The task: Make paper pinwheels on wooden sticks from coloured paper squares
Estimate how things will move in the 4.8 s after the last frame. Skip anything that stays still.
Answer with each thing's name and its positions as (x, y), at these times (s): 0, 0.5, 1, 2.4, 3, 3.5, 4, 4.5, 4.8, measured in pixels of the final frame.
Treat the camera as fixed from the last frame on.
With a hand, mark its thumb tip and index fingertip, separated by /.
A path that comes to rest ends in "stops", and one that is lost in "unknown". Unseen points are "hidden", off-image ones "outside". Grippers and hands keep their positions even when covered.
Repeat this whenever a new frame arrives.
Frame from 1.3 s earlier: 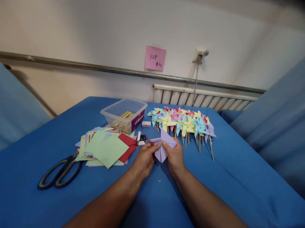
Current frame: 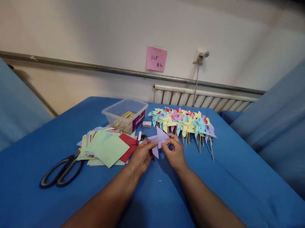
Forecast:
left hand: (159, 143)/(156, 141) (160, 143)/(157, 143) (160, 143)/(157, 144) (162, 144)/(160, 140) (163, 143)/(162, 139) (155, 140)/(155, 135) (159, 142)/(158, 138) (161, 144)/(160, 139) (162, 144)/(160, 142)
right hand: (164, 144)/(164, 148) (164, 145)/(165, 148) (163, 145)/(164, 148) (166, 141)/(170, 139) (165, 142)/(167, 137) (162, 151)/(159, 144) (162, 146)/(163, 147) stops

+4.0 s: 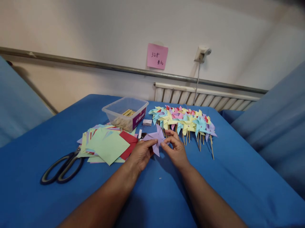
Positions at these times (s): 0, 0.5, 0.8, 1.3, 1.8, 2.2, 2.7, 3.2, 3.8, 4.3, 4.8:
purple paper pinwheel: (158, 139) (160, 140) (160, 140) (160, 141) (160, 141) (162, 144) (162, 141) (134, 124) (137, 124) (136, 124) (135, 123)
left hand: (159, 140)/(158, 136) (161, 142)/(160, 138) (162, 142)/(160, 140) (162, 143)/(161, 140) (162, 143)/(162, 141) (165, 146)/(163, 146) (163, 145)/(160, 147) (135, 126)/(132, 128) (136, 126)/(134, 129) (137, 126)/(135, 128) (136, 125)/(132, 127)
right hand: (162, 144)/(163, 145) (163, 145)/(164, 147) (163, 145)/(164, 147) (163, 146)/(164, 148) (162, 144)/(166, 143) (163, 143)/(166, 138) (163, 142)/(166, 138) (151, 139)/(149, 138) (142, 137)/(140, 135) (142, 137)/(140, 136) (143, 136)/(144, 134)

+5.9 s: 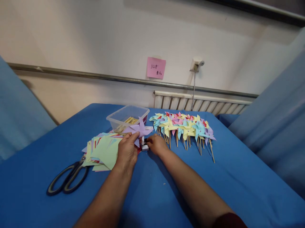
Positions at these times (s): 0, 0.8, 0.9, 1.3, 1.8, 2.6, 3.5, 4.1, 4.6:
purple paper pinwheel: (140, 130) (141, 130) (141, 130) (141, 130) (141, 131) (150, 135) (152, 136) stops
left hand: (141, 132)/(137, 134) (141, 132)/(138, 134) (141, 132)/(138, 134) (142, 132)/(139, 134) (142, 132)/(138, 134) (151, 137)/(149, 141) (153, 137)/(151, 141) stops
right hand: (147, 143)/(147, 142) (144, 143)/(143, 142) (143, 144)/(141, 143) (141, 144)/(141, 143) (145, 142)/(145, 142) (162, 154)/(162, 155) (165, 157)/(164, 156) (167, 158)/(165, 159) (166, 157)/(163, 158)

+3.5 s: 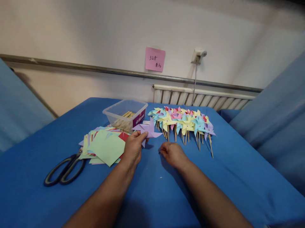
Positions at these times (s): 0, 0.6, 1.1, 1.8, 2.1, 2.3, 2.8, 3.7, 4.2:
purple paper pinwheel: (148, 130) (148, 131) (149, 131) (151, 133) (159, 138) (160, 139) (160, 139) (161, 139) (163, 140)
small metal thumbtack: (160, 153) hidden hidden (167, 143) (161, 143) (163, 142) (163, 143) (163, 142) hidden
left hand: (149, 132)/(147, 135) (149, 132)/(146, 137) (150, 134)/(148, 137) (151, 134)/(149, 138) (160, 141)/(157, 143) (162, 142)/(158, 146) stops
right hand: (162, 151)/(161, 151) (164, 152)/(161, 154) (162, 151)/(160, 153) (168, 144)/(167, 146) (164, 144)/(162, 145) (166, 142)/(164, 144) (166, 143)/(164, 145) (164, 143)/(166, 139) (163, 144)/(164, 141)

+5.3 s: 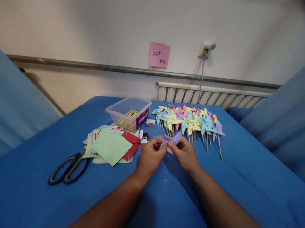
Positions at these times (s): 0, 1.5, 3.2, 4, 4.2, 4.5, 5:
purple paper pinwheel: (168, 141) (163, 133) (165, 159) (164, 140) stops
left hand: (168, 145)/(166, 146) (166, 143)/(165, 137) (170, 154)/(164, 157) (166, 140)/(162, 144) stops
right hand: (168, 144)/(169, 142) (167, 146)/(162, 136) (126, 112)/(126, 111) (170, 146)/(168, 152) (168, 147)/(168, 151) (167, 147)/(167, 153) (165, 150)/(167, 153)

